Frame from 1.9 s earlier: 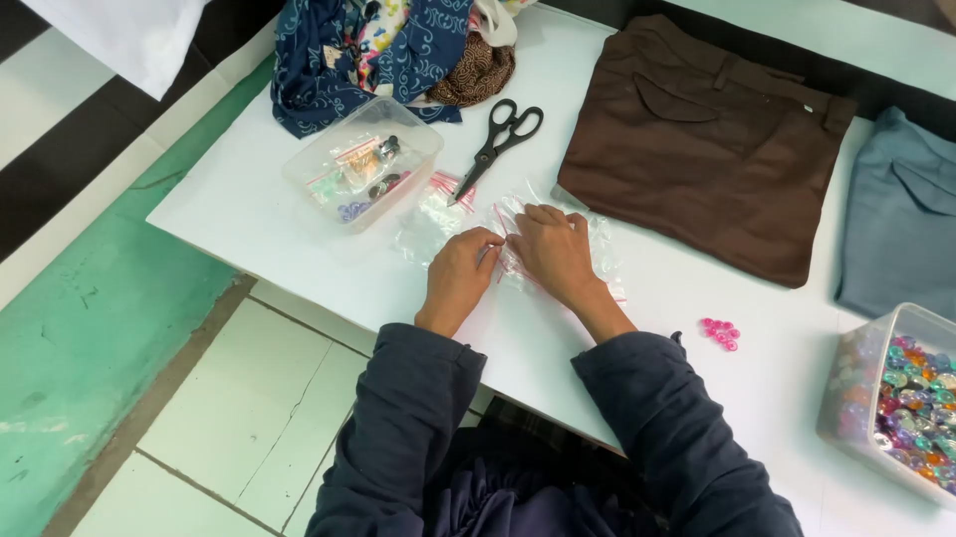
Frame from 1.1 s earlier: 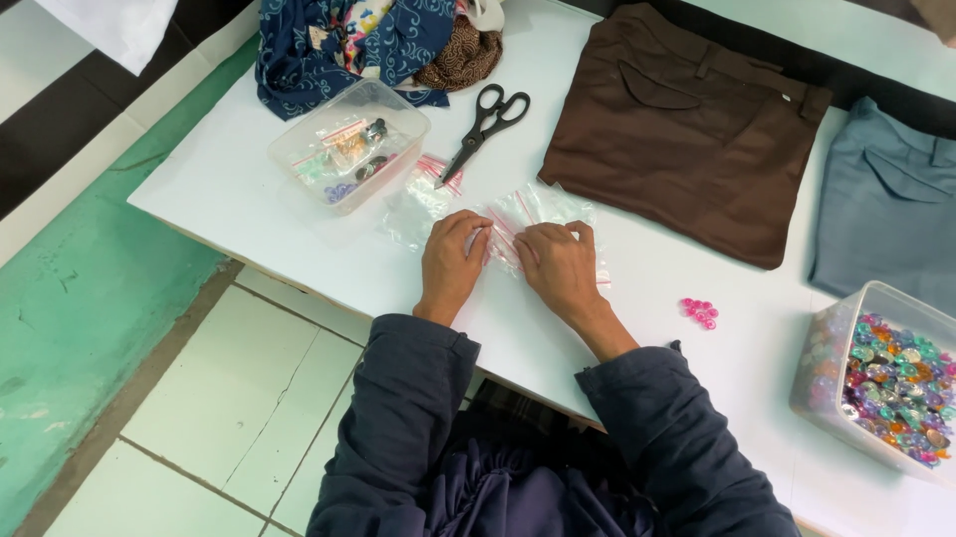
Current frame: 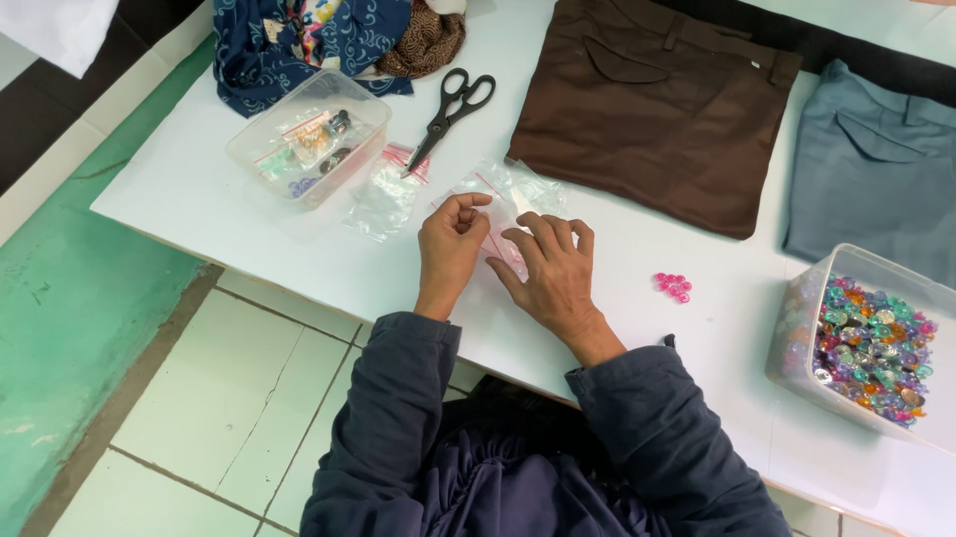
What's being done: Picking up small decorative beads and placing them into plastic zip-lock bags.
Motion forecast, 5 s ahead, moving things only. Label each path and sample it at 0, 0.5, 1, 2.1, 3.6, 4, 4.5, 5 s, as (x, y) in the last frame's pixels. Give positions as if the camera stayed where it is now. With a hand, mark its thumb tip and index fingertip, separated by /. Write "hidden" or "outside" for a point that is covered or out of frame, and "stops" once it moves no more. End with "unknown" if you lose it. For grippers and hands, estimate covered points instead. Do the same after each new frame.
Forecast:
small clear zip-lock bag with red seal: (502, 243) (598, 214) (698, 234) (684, 224) (716, 217) (689, 222) (685, 218) (665, 229)
left hand: (483, 220)/(488, 203) (592, 168)/(604, 156) (696, 257)/(736, 200) (700, 272)/(717, 211) (698, 234)/(701, 236) (688, 236)/(687, 243) (684, 238)/(667, 250) (693, 243)/(665, 257)
right hand: (495, 254)/(508, 233) (613, 224)/(613, 219) (701, 236)/(705, 239) (689, 252)/(691, 252) (693, 247)/(691, 245) (696, 244)/(695, 240) (703, 240)/(700, 238) (714, 250)/(684, 258)

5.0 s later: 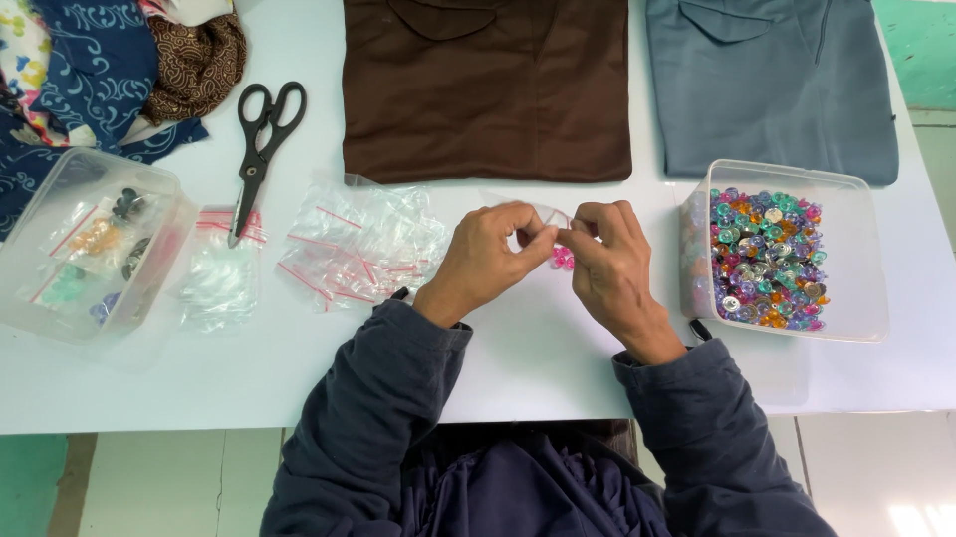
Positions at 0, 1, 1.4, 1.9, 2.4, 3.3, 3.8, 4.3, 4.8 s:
small clear zip-lock bag with red seal: (530, 216) (543, 215) (546, 219) (522, 247) (539, 280) (526, 267) (512, 245) (517, 243) (545, 269)
pink bead: hidden hidden hidden hidden hidden (566, 236) (508, 255) (519, 252) (525, 287)
left hand: (558, 232)/(535, 255) (566, 235)/(555, 173) (574, 239)/(552, 176) (553, 276)/(516, 213) (572, 301)/(536, 243) (556, 282)/(527, 229) (553, 269)/(502, 210) (553, 265)/(511, 206) (580, 290)/(555, 229)
right hand: (585, 225)/(559, 242) (587, 214)/(562, 218) (601, 210)/(567, 202) (653, 240)/(634, 224) (592, 255)/(581, 240) (564, 241)/(564, 229) (578, 246)/(572, 232) (566, 264)/(565, 250) (591, 249)/(596, 226)

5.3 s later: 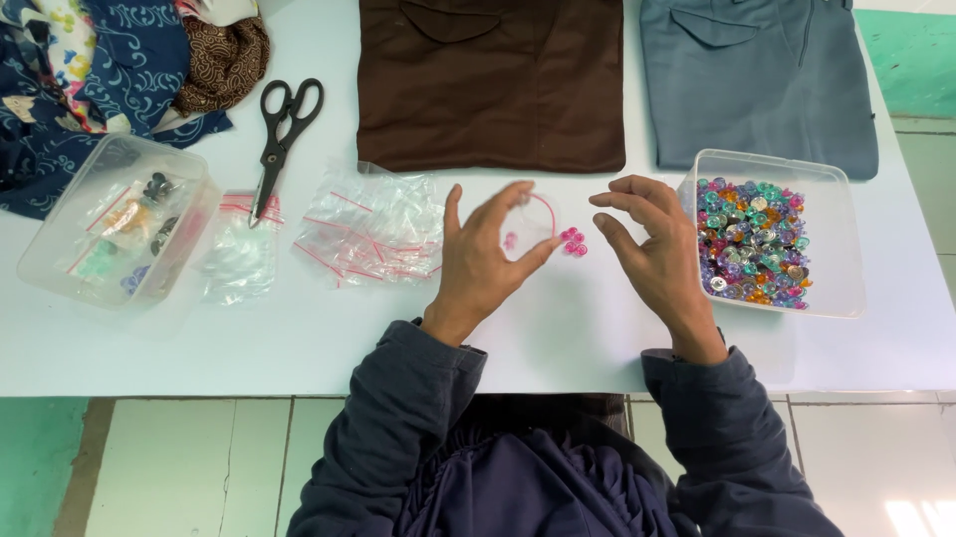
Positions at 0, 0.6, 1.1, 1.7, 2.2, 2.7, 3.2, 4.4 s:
small clear zip-lock bag with red seal: (527, 224) (518, 208) (542, 237) (530, 206) (544, 240) (535, 211) (540, 238) (545, 236)
pink bead: (511, 237) (513, 218) hidden hidden hidden hidden hidden hidden
pink bead: hidden hidden (566, 222) (532, 215) hidden hidden hidden hidden
pink bead: hidden hidden hidden hidden (595, 216) (520, 218) hidden hidden
left hand: (559, 243)/(529, 182) (546, 231)/(509, 172) (568, 257)/(548, 205) (555, 229)/(521, 177) (565, 255)/(548, 204) (563, 231)/(530, 174) (562, 254)/(540, 203) (572, 253)/(546, 202)
right hand: (598, 216)/(595, 198) (568, 245)/(570, 236) (568, 221)/(567, 205) (596, 240)/(595, 232) (593, 221)/(597, 209) (595, 249)/(593, 229) (597, 256)/(598, 241) (569, 229)/(582, 215)

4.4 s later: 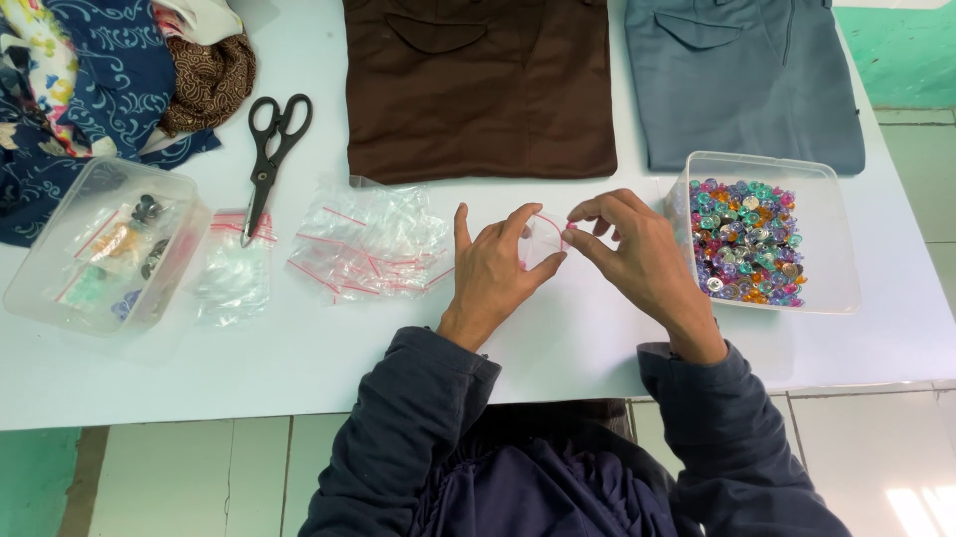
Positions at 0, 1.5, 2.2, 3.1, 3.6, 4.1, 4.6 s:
small clear zip-lock bag with red seal: (539, 243) (541, 231) (583, 207) (573, 220) (550, 188) stops
small bunch of pink beads: (569, 233) hidden (565, 222) (566, 241) (545, 219) (542, 225) (539, 231)
left hand: (567, 260)/(539, 209) (573, 252)/(536, 196) (497, 218)/(485, 181) (561, 256)/(555, 222) (556, 204)/(551, 205) (553, 221)/(551, 220) (540, 213)/(541, 217)
right hand: (564, 235)/(575, 221) (547, 237)/(549, 230) (606, 213)/(607, 209) (591, 210)/(588, 204) (548, 226)/(554, 203) (555, 224)/(557, 221) (554, 231)/(551, 230)

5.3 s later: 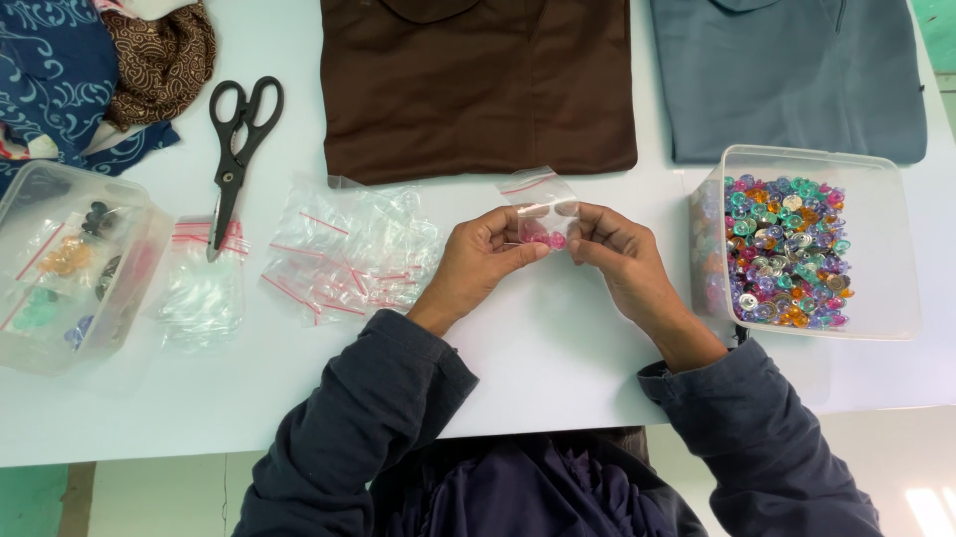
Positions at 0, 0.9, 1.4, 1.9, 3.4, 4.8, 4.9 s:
small clear zip-lock bag with red seal: (544, 212) (549, 211) (545, 221) (540, 220) (608, 186) (574, 200) (573, 212)
small bunch of pink beads: (550, 240) (550, 249) (548, 256) (538, 248) (583, 225) (572, 236) (571, 240)
left hand: (550, 248)/(547, 222) (543, 241)/(536, 245) (550, 240)/(542, 240) (543, 227)/(543, 230) (576, 207)/(580, 209) (566, 233)/(563, 223) (570, 236)/(566, 237)
right hand: (571, 247)/(564, 211) (569, 233)/(562, 228) (557, 241)/(555, 230) (548, 255)/(546, 236) (617, 203)/(609, 194) (586, 225)/(583, 223) (580, 226)/(581, 232)

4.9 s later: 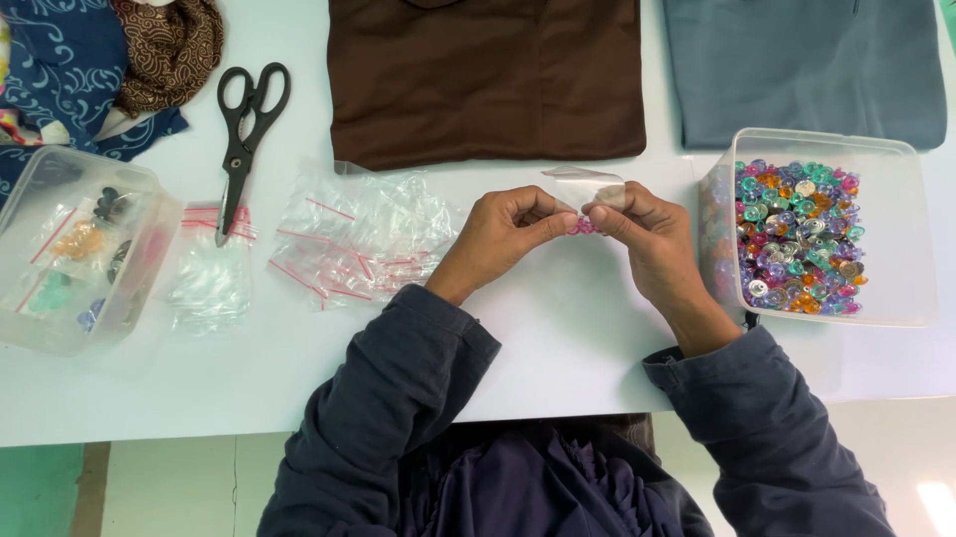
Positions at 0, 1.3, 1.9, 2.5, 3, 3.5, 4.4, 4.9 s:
small clear zip-lock bag with red seal: (584, 197) (590, 205) (599, 198) (586, 201) (583, 185) (580, 207) (571, 182) (591, 204)
small bunch of pink beads: (583, 225) (600, 236) (593, 224) (588, 220) (587, 224) (590, 233) (587, 228) (595, 244)
left hand: (581, 220)/(577, 222) (590, 230)/(580, 234) (580, 219)/(580, 207) (586, 222)/(583, 209) (589, 218)/(585, 216) (589, 223)/(581, 225) (591, 219)/(581, 225) (598, 236)/(596, 235)
right hand: (591, 211)/(593, 218) (600, 202)/(589, 211) (605, 206)/(594, 202) (585, 218)/(582, 202) (588, 219)/(587, 200) (595, 212)/(586, 199) (602, 205)/(591, 200) (587, 223)/(582, 208)

